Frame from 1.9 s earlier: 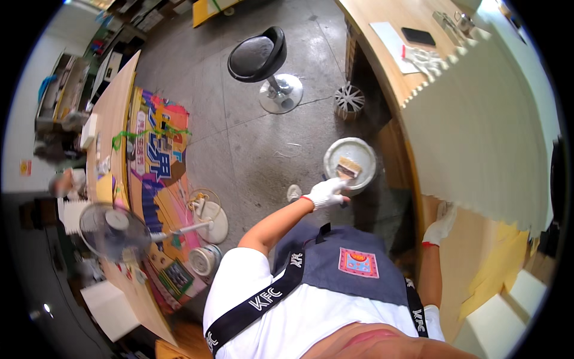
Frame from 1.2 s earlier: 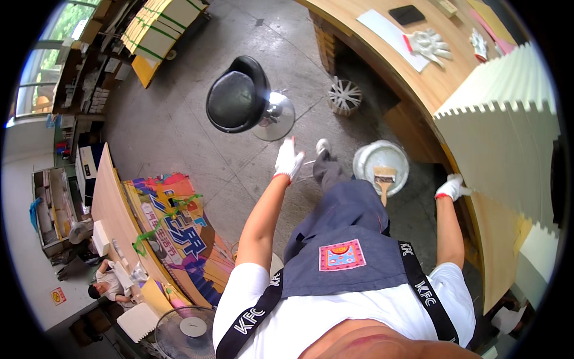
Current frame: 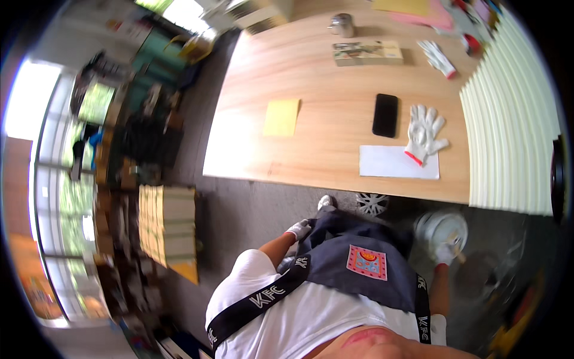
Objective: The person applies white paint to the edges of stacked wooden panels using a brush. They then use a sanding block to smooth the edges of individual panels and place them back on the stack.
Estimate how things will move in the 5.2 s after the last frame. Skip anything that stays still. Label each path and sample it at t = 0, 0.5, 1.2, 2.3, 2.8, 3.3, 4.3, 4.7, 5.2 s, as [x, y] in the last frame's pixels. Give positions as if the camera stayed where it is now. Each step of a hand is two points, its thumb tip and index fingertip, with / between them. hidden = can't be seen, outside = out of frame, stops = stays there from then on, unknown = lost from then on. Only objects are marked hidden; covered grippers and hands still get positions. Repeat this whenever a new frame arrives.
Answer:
small yellow paper: [282, 118] [282, 118] [282, 118] [282, 118] [289, 108] [362, 148] hidden hidden hidden
loose white glove with red cuff: [423, 135] [423, 135] [423, 135] [423, 135] [423, 135] [423, 135] [417, 130] [444, 132] [444, 132]
black smartphone: [386, 115] [386, 115] [386, 115] [386, 115] [386, 115] [386, 115] [386, 115] [380, 115] [405, 93]
left hand: [311, 227]/[311, 223] [267, 202]/[271, 200] [300, 216]/[294, 212] [307, 258]/[306, 261] [299, 116]/[286, 103] [351, 166]/[352, 164] [369, 154]/[362, 134] [371, 158]/[368, 134] [369, 165]/[369, 146]
right hand: [440, 243]/[445, 238] [290, 294]/[291, 293] [365, 278]/[367, 276] [406, 281]/[406, 282] [425, 244]/[430, 246] [405, 243]/[419, 233] [423, 136]/[413, 118] [372, 126]/[389, 112] [404, 108]/[414, 86]

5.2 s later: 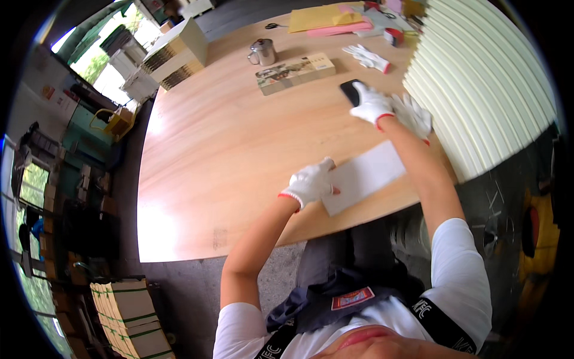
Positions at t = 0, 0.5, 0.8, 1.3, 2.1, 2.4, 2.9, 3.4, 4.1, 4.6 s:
black smartphone: [353, 92] [379, 78] stops
bundle of white-backed printed sheets: [363, 177] [337, 184] [337, 186] [336, 185] [327, 190] [321, 222] [324, 213] [330, 201] [331, 191] [347, 191]
small batch of printed sheets: hidden [288, 72] [294, 73] [292, 71] [312, 152] [309, 192] [326, 202] hidden hidden hidden
left hand: [337, 192]/[328, 170] [308, 194]/[306, 178] [308, 194]/[308, 179] [305, 200]/[306, 182] [292, 199]/[294, 197] [288, 233]/[277, 235] [281, 223]/[286, 216] [285, 196]/[272, 180] [293, 203]/[283, 196] [329, 191]/[327, 183]
right hand: [356, 112]/[359, 84] [316, 78]/[310, 66] [315, 74]/[310, 69] [312, 69]/[309, 68] [356, 136]/[346, 129] [360, 186]/[350, 179] [361, 230]/[356, 210] [368, 175]/[372, 147] [361, 182]/[368, 159] [358, 183]/[367, 157]

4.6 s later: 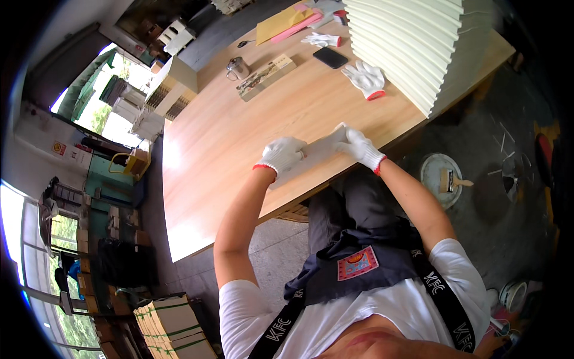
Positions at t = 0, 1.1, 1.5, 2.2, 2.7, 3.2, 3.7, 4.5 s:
bundle of white-backed printed sheets: [312, 155] [312, 147] [309, 151] [309, 156] [317, 160] [322, 154] [324, 165] [315, 174]
left hand: [298, 160]/[298, 156] [312, 160]/[313, 164] [303, 152]/[307, 153] [308, 160]/[309, 157] [311, 144]/[314, 145] [314, 147]/[316, 144] [324, 156]/[326, 156] [315, 166]/[313, 152]
right hand: [328, 151]/[334, 128] [336, 153]/[330, 154] [338, 157]/[326, 157] [342, 159]/[326, 154] [345, 154]/[327, 155] [354, 176]/[340, 172] [355, 142]/[343, 141] [399, 174]/[392, 172]

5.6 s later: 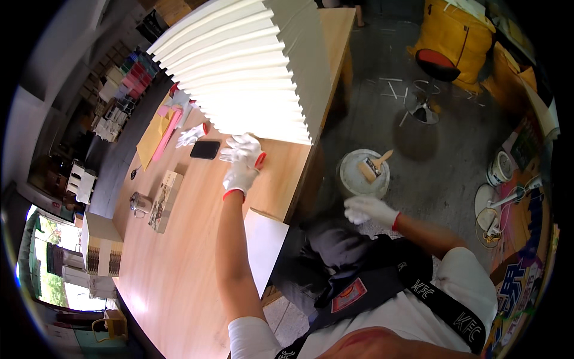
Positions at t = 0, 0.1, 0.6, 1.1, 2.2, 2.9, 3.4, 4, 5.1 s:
loose white glove with red cuff: [246, 148] [240, 152] [231, 148] [217, 141] [233, 145] stops
round white bucket lid: [364, 174] [364, 174] [364, 174] [364, 174] [364, 174] [364, 174] [364, 174] [363, 172] [405, 219]
left hand: [254, 164]/[245, 155] [234, 156]/[228, 148] [237, 133]/[223, 138] [210, 121]/[212, 120] [198, 130]/[190, 133] [247, 7]/[223, 1] [246, 5]/outside [354, 190]/[352, 192] [382, 221]/[377, 211]
right hand: [354, 201]/[348, 203] [350, 171]/[345, 172] [334, 64]/[329, 70] [343, 66]/[339, 72] [345, 76]/[339, 83] outside outside [381, 161]/[377, 151] [375, 173]/[373, 172]

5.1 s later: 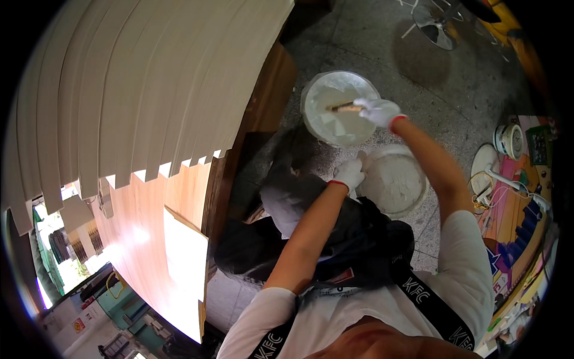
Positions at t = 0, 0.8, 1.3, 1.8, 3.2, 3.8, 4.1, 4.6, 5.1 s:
wide wooden paintbrush: [346, 108] [354, 112] [354, 107] [346, 113] [367, 103] [365, 102] [361, 104] [377, 107] [356, 106]
round white bucket lid: [392, 180] [391, 183] [391, 181] [383, 179] [387, 178] [385, 173] [380, 172] [383, 171] [378, 158]
left hand: [362, 173]/[359, 157] [364, 176]/[361, 159] [361, 176]/[358, 158] [360, 174]/[357, 159] [359, 173]/[354, 157] [358, 170]/[352, 151] [353, 168]/[345, 141] [355, 168]/[347, 143] [352, 162]/[339, 142]
right hand: [363, 111]/[361, 106] [376, 115]/[370, 112] [372, 111]/[370, 116] [349, 115]/[354, 116] [399, 123]/[388, 121] [392, 124]/[385, 127] [387, 124]/[382, 126] [401, 123]/[393, 134] [379, 139]/[370, 146]

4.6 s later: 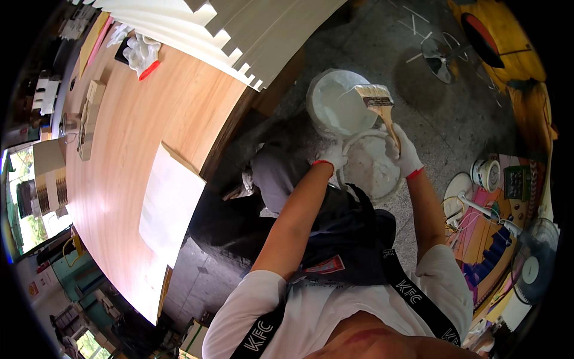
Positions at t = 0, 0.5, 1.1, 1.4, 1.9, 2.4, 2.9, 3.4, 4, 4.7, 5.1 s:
wide wooden paintbrush: [379, 105] [366, 95] [393, 104] [403, 84] outside hidden hidden hidden hidden hidden hidden
round white bucket lid: [371, 166] [369, 153] [351, 107] stops
left hand: [345, 160]/[340, 136] [343, 154]/[332, 134] [331, 126]/[316, 122] [312, 116]/[298, 104] unknown
right hand: [396, 125]/[388, 132] [378, 130]/[371, 132] [398, 133]/[386, 126] [409, 125]/[395, 121] [470, 48]/[446, 29] unknown

